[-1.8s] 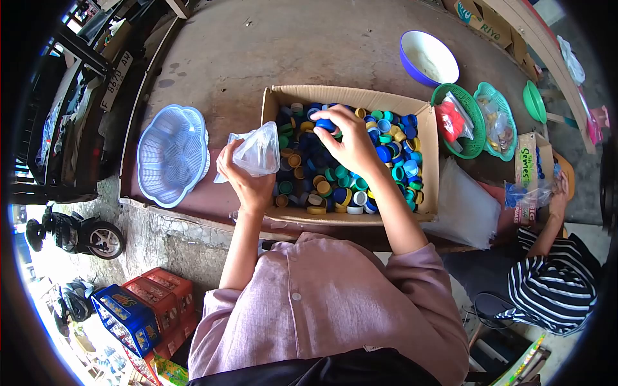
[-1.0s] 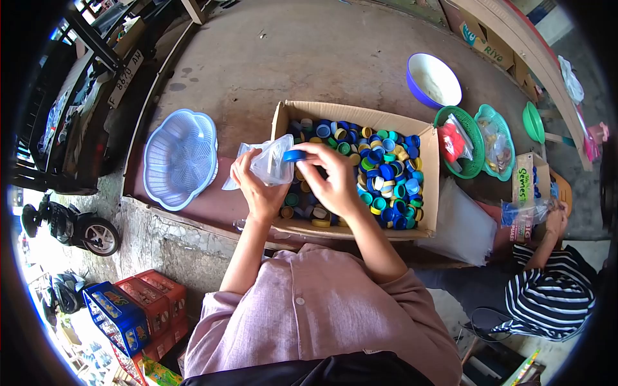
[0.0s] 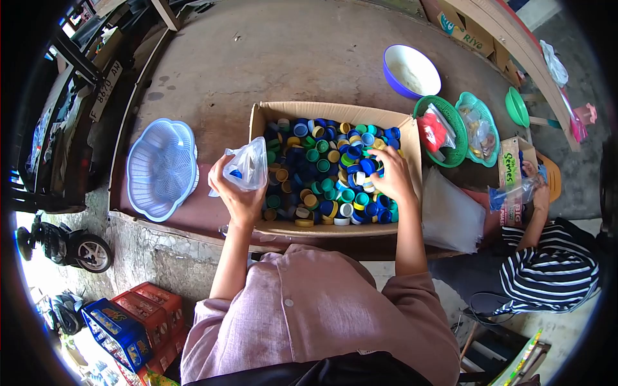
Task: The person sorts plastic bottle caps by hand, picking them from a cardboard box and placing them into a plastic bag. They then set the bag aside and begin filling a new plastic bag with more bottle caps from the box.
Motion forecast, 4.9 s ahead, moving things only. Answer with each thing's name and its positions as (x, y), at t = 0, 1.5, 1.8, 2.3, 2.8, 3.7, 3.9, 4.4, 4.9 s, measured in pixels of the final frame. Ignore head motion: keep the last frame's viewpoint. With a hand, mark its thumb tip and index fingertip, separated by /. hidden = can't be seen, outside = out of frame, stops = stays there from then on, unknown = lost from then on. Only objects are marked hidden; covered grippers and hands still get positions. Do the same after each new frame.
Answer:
dark blue bottle cap: hidden (318, 167) (281, 148) hidden hidden hidden hidden hidden hidden
right hand: (372, 170)/(371, 153) (315, 169)/(321, 162) (287, 153)/(294, 142) (306, 163)/(308, 156) (278, 148)/(279, 143) (297, 161)/(299, 157) (292, 133)/(294, 130) (298, 142)/(298, 132) (291, 144)/(300, 131)

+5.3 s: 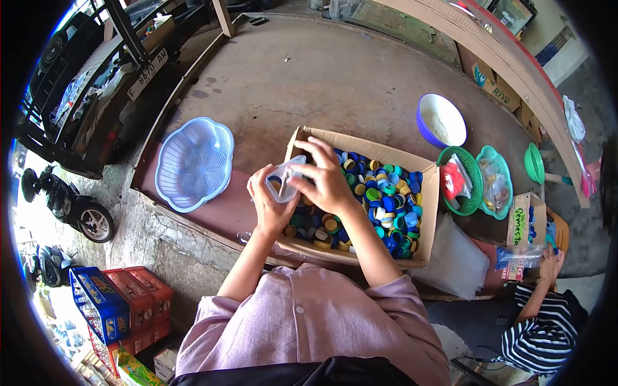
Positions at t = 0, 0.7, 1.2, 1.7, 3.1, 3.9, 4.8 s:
clear plastic bag: (283, 181) (284, 181) (307, 163) (350, 175) (346, 204) (345, 208) (285, 160)
left hand: (296, 187)/(271, 163) (294, 184)/(270, 164) (318, 159)/(317, 102) (313, 180)/(298, 163) (333, 191)/(335, 188) (335, 190)/(337, 183) (259, 164)/(255, 146)
right hand: (291, 177)/(292, 163) (327, 166)/(332, 164) (322, 152)/(311, 148) (376, 167)/(366, 156) (351, 194)/(351, 181) (347, 199)/(343, 186) (368, 190)/(376, 175)

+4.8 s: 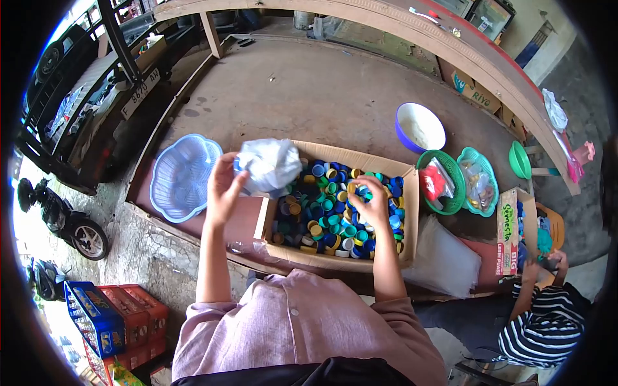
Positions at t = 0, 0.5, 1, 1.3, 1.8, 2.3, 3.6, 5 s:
clear plastic bag: (268, 166) (284, 166) (283, 167) (286, 165) (289, 166) (295, 166) (223, 176) (285, 200)
left hand: (245, 170)/(241, 154) (243, 164)/(258, 156) (253, 159)/(266, 146) (254, 153)/(260, 158) (253, 160)/(258, 151) (285, 192)/(272, 143) (228, 194)/(203, 180) (291, 209)/(277, 194)
right hand: (349, 195)/(355, 180) (293, 197)/(296, 166) (315, 189)/(310, 166) (325, 184)/(322, 164) (336, 181)/(329, 166) (342, 179)/(334, 167) (333, 189)/(333, 186) (294, 211)/(294, 200)

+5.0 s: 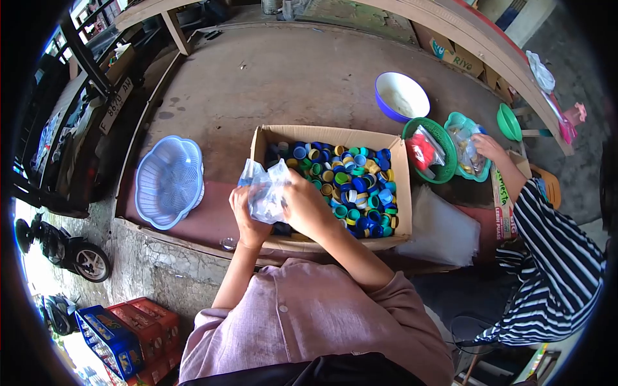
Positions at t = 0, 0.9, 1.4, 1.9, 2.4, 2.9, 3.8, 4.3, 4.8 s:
blue bottle cap: hidden (370, 185) (317, 175) hidden hidden hidden hidden hidden hidden
blue bottle cap: hidden hidden hidden hidden hidden hidden (338, 183) (330, 161) (344, 164)
right hand: (277, 199)/(275, 189) (364, 190)/(366, 180) (317, 186)/(322, 165) (319, 161)/(322, 152) (356, 192)/(352, 177) (351, 172)/(347, 162) (336, 183)/(334, 174) (336, 160)/(329, 153) (348, 151)/(341, 149)

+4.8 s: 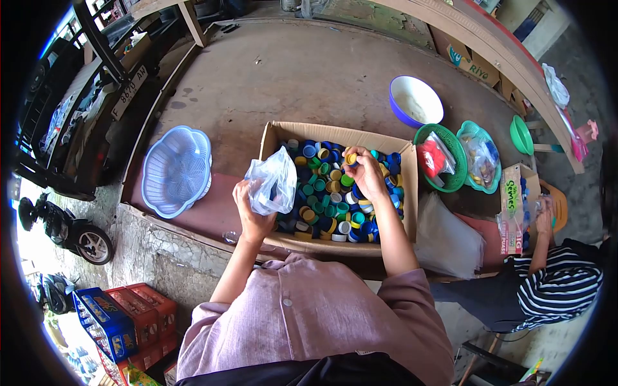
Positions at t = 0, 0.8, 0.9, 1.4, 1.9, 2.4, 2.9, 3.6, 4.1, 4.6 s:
right hand: (358, 153)/(351, 150) (364, 152)/(357, 154) (363, 152)/(358, 153) (364, 153)/(361, 154) (355, 153)/(354, 141) (273, 197)/(277, 185) (361, 204)/(361, 202) (359, 206)/(360, 198) (301, 173)/(301, 173) (358, 192)/(357, 190)

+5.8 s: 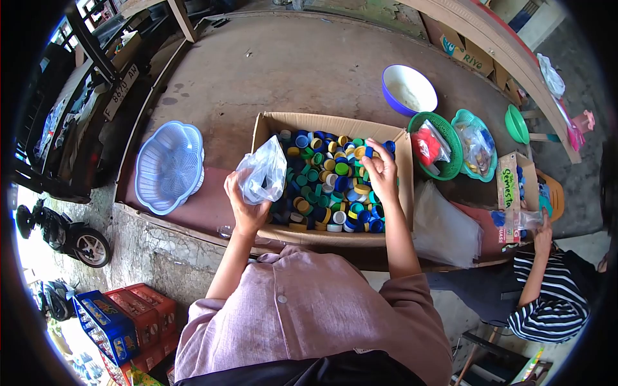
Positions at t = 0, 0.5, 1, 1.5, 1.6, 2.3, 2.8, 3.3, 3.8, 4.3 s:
right hand: (362, 155)/(367, 140) (267, 191)/(264, 177) (373, 213)/(379, 210) (274, 186)/(276, 179) (269, 193)/(269, 186) (361, 186)/(362, 177) (308, 182)/(306, 175) (363, 201)/(364, 197) (300, 168)/(306, 160) (392, 199)/(393, 193)

